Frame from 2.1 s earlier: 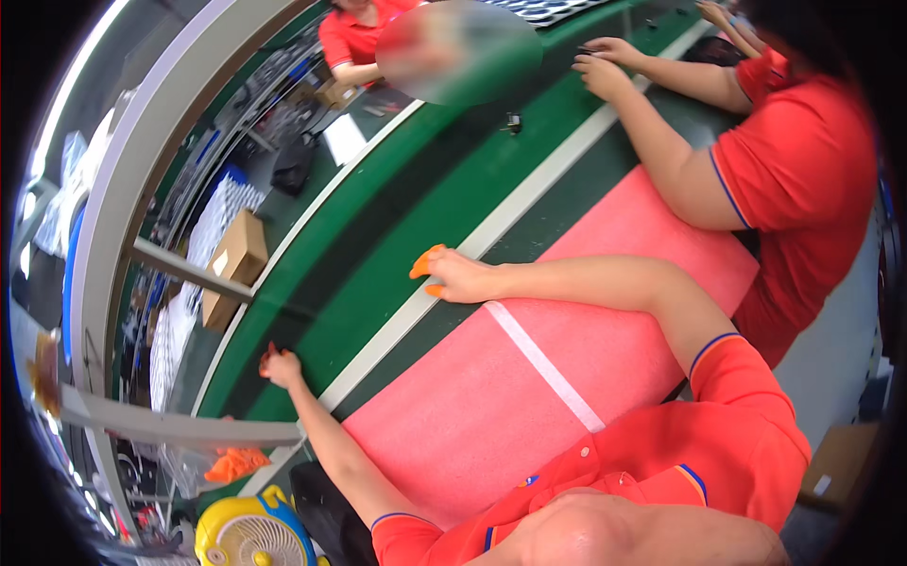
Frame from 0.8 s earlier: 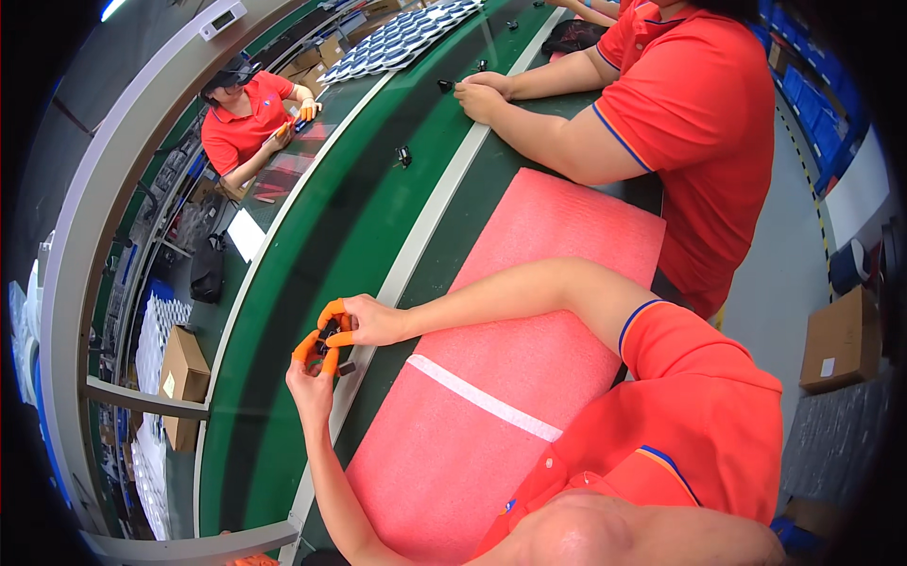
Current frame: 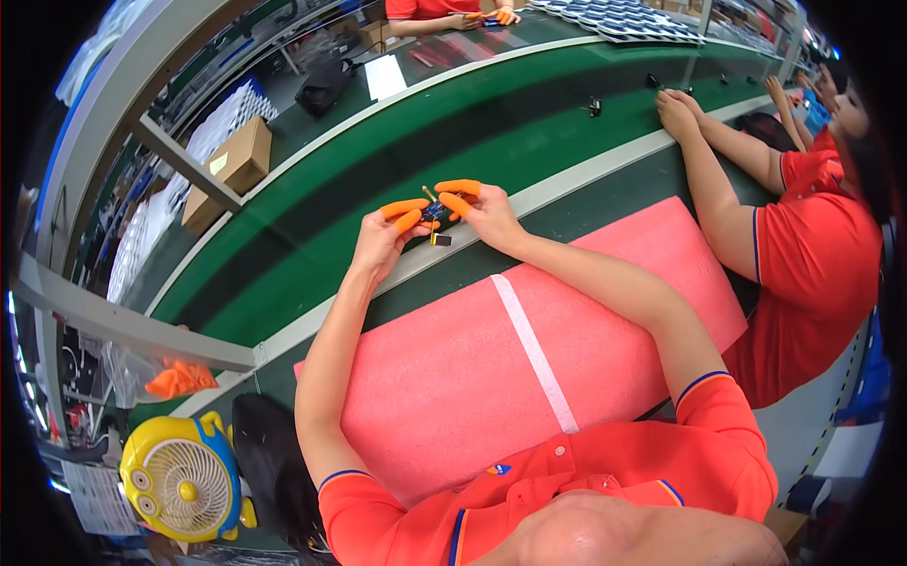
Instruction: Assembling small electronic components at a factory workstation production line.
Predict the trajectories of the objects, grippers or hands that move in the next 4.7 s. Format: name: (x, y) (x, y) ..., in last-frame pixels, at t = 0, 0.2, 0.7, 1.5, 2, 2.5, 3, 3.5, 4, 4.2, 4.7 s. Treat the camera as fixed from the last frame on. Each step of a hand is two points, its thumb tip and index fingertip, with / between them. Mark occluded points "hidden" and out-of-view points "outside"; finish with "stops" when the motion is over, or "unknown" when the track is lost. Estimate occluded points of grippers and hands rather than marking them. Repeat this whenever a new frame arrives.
small black circuit module with wired battery: (435, 214) (430, 224) (406, 205) (406, 210) (404, 216) (397, 218) (400, 221) (404, 221) (400, 227) stops
left hand: (416, 212)/(422, 200) (430, 217)/(434, 201) (424, 210)/(416, 188) (422, 211)/(426, 195) (425, 210)/(431, 197) (417, 209)/(425, 197) (423, 210)/(426, 195) (430, 215)/(431, 197) (430, 221)/(419, 203) (433, 226)/(428, 204) (448, 227)/(439, 206)
right hand: (445, 198)/(438, 187) (446, 201)/(438, 189) (435, 222)/(432, 218) (444, 209)/(440, 204) (447, 208)/(445, 201) (446, 215)/(443, 207) (447, 211)/(446, 205) (449, 215)/(445, 204) (459, 219)/(447, 211) (462, 224)/(447, 220) (461, 224)/(442, 210)

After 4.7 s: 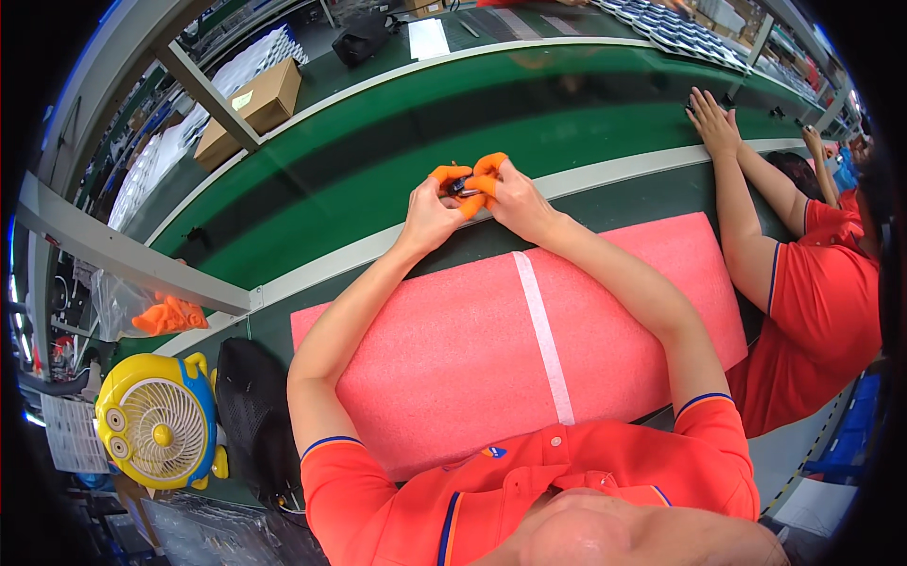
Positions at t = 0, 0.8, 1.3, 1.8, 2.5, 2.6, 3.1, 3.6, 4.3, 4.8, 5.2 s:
small black circuit module with wired battery: (458, 185) (468, 178) (468, 177) (566, 139) (667, 127) stops
left hand: (474, 197)/(468, 174) (468, 193)/(466, 148) (458, 191)/(457, 159) (322, 177)/(291, 161) (288, 188)/(277, 181) (284, 187)/(274, 180) (279, 185)/(276, 182) (303, 176)/(306, 170) (298, 173)/(300, 168) (290, 171)/(286, 163) (303, 175)/(284, 169)
right hand: (487, 196)/(472, 179) (476, 192)/(473, 166) (468, 188)/(468, 171) (510, 156)/(513, 125) (481, 191)/(472, 167) (482, 192)/(473, 169) (479, 193)/(470, 177) (492, 190)/(464, 178) (487, 192)/(464, 182) (489, 196)/(464, 190) (487, 196)/(466, 190)

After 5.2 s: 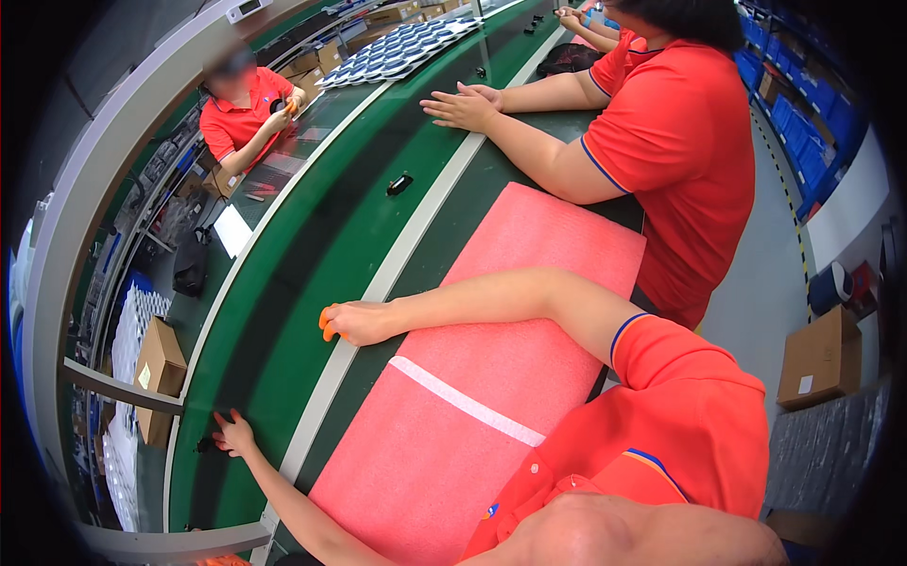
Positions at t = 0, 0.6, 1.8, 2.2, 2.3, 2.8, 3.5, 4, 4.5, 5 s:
small black circuit module with wired battery: (206, 444) (207, 438) (209, 413) (213, 393) (213, 393) (213, 393) (213, 393) (217, 390) (308, 315) (310, 331)
left hand: (228, 411)/(212, 416) (232, 415)/(224, 417) (222, 416)/(202, 411) (215, 400)/(193, 393) (216, 394)/(197, 388) (206, 385)/(178, 387) (211, 389)/(202, 390) (218, 385)/(207, 383) (300, 327)/(294, 312) (372, 320)/(370, 299)
right hand: (349, 331)/(331, 339) (342, 335)/(331, 341) (343, 334)/(332, 340) (342, 335)/(332, 340) (338, 336)/(328, 341) (337, 334)/(328, 340) (339, 334)/(329, 341) (337, 363)/(322, 369) (306, 330)/(298, 299) (310, 310)/(305, 301)

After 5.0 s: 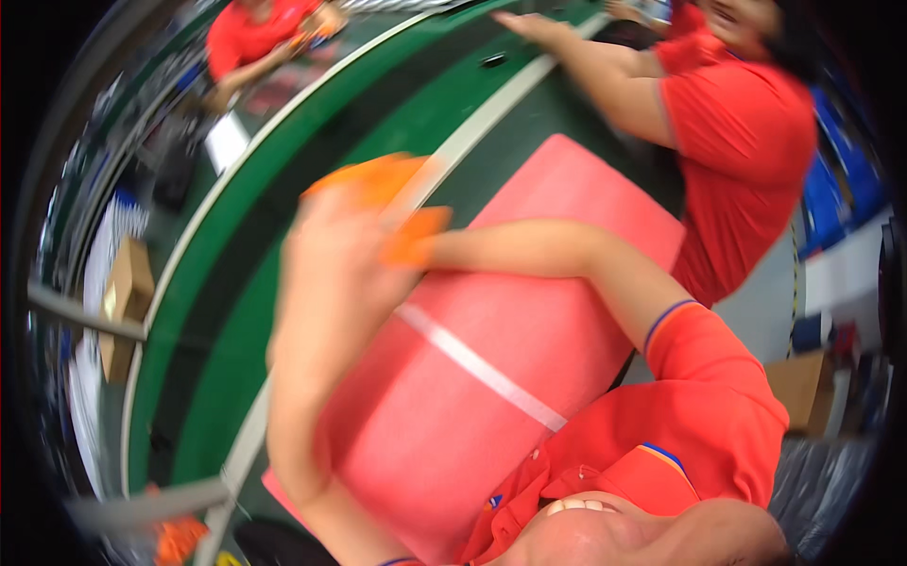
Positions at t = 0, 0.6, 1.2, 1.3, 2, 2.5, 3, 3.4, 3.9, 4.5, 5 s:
small black circuit module with wired battery: (307, 250) (306, 275) (309, 270) (310, 267) (305, 272) (302, 258) (297, 255) (308, 257) (303, 260) (280, 269) (295, 271)
left hand: (404, 245)/(408, 218) (547, 341)/(533, 315) (466, 343)/(452, 310) (451, 337)/(437, 305) (318, 273)/(306, 256) (306, 274)/(293, 258) (305, 274)/(297, 266) (306, 273)/(293, 263) (317, 276)/(300, 254) (300, 277)/(278, 260) (304, 279)/(300, 257)
right hand: (312, 225)/(307, 213) (319, 240)/(307, 233) (330, 240)/(315, 235) (331, 237)/(315, 231) (322, 255)/(309, 235) (323, 273)/(318, 269) (323, 270)/(320, 267) (328, 269)/(322, 277) (330, 277)/(327, 275) (320, 259)/(316, 263) (326, 261)/(317, 255)

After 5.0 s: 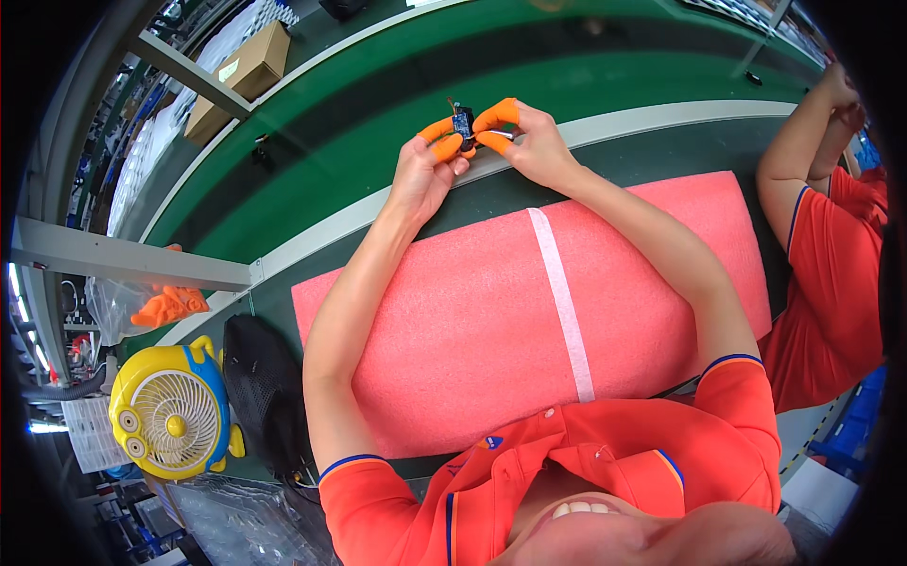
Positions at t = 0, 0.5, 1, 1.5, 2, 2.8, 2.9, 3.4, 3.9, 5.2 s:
small black circuit module with wired battery: (463, 125) (470, 126) (469, 129) (463, 135) (464, 136) (471, 142) (476, 141) (473, 143) (485, 143) (478, 132)
left hand: (456, 138)/(462, 118) (461, 137)/(469, 118) (458, 137)/(466, 122) (454, 151)/(448, 126) (459, 151)/(459, 125) (482, 148)/(471, 130) (483, 152)/(473, 129) (475, 152)/(464, 115) (470, 158)/(467, 124) (446, 139)/(453, 132)
right hand: (487, 135)/(482, 125) (488, 140)/(486, 135) (482, 141)/(482, 124) (490, 148)/(483, 134) (496, 152)/(483, 143) (488, 154)/(476, 117) (486, 158)/(474, 115) (481, 160)/(473, 128) (482, 151)/(482, 130) (484, 144)/(476, 113)

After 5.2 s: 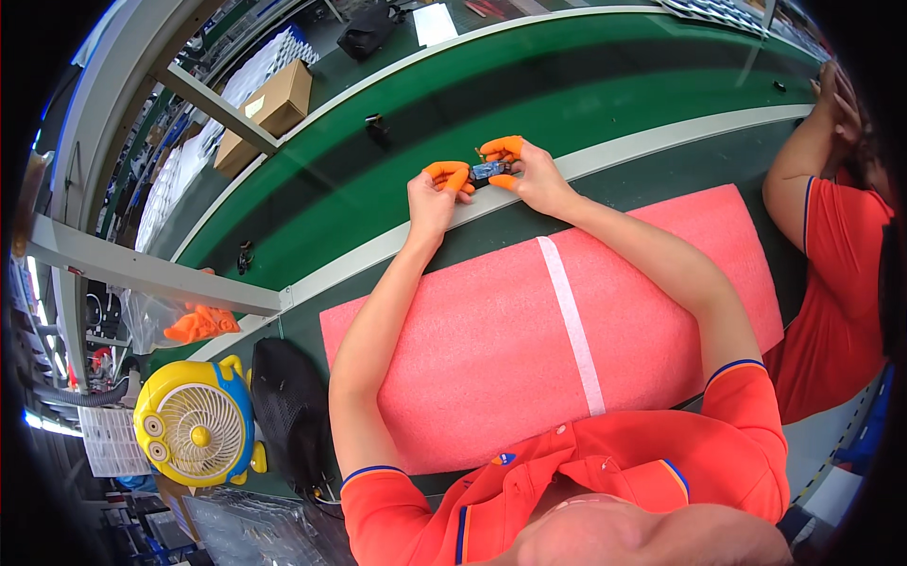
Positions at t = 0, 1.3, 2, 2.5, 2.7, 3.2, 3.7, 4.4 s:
small black circuit module with wired battery: (488, 170) (628, 96) stops
small black circuit module with wired battery: (245, 256) hidden (480, 152) (474, 153) (475, 151) (474, 153) (477, 155) (487, 157)
left hand: (462, 177)/(467, 170) (274, 231)/(265, 227) (465, 163)/(464, 144) (472, 166)/(464, 142) (471, 170)/(461, 142) (473, 172)/(467, 140) (468, 166)/(463, 141) (466, 162)/(473, 146)
right hand: (496, 180)/(487, 151) (499, 183)/(481, 169) (484, 172)/(476, 158) (482, 178)/(482, 174) (487, 171)/(486, 168) (489, 174)/(487, 172) (495, 167)/(488, 161) (497, 169)/(494, 163)

